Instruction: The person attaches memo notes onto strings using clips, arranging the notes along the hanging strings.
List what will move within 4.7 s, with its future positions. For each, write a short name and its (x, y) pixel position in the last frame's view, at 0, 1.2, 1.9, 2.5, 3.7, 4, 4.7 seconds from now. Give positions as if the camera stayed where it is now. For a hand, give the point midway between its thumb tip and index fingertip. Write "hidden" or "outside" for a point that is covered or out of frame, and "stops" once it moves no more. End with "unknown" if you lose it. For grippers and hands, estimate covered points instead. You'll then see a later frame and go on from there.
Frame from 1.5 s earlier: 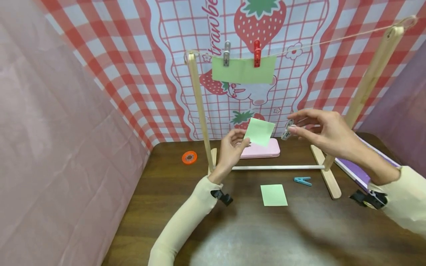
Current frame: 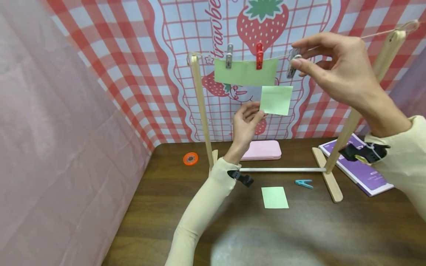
light green memo note: (276, 100) (286, 83) (292, 78) (293, 78) (291, 69) stops
gray clothespin: (293, 64) (293, 50) (293, 56) (293, 56) (292, 53) stops
left hand: (260, 108) (271, 95) (277, 92) (279, 92) (272, 114) (273, 129) (274, 164)
right hand: (293, 55) (295, 37) (293, 46) (292, 48) (321, 89) (320, 111) (310, 155)

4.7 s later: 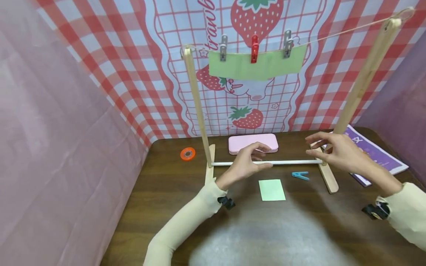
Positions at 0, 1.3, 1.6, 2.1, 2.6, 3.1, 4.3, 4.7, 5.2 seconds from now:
light green memo note: (272, 190) (272, 190) (272, 190) (272, 190) (272, 190) (272, 191) (274, 191) (276, 187) (277, 176)
blue clothespin: (300, 175) (300, 175) (300, 175) (300, 175) (301, 176) (301, 176) (307, 172) (304, 168) (305, 161)
left hand: (271, 158) (266, 182) (266, 182) (267, 182) (268, 185) (268, 187) (267, 183) (267, 180) (267, 170)
right hand: (306, 148) (304, 176) (303, 177) (303, 176) (303, 177) (304, 179) (307, 173) (307, 169) (305, 160)

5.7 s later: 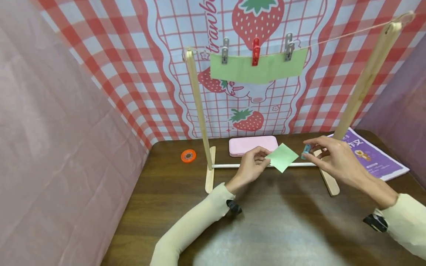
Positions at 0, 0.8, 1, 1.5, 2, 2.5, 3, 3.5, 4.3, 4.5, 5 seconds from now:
light green memo note: (282, 157) (283, 133) (283, 125) (287, 110) (290, 96) (295, 91) (301, 90) (310, 86) (319, 80) (320, 76) (323, 72)
blue clothespin: (306, 151) (304, 124) (307, 112) (316, 82) (326, 47) (333, 33) (330, 29) (331, 29) (328, 37) (325, 40) (321, 43)
left hand: (270, 157) (270, 137) (271, 131) (273, 118) (276, 105) (280, 100) (285, 100) (290, 97) (299, 94) (300, 93) (304, 90)
right hand: (303, 151) (304, 125) (308, 113) (320, 81) (327, 40) (335, 21) (335, 11) (333, 14) (326, 21) (322, 25) (323, 28)

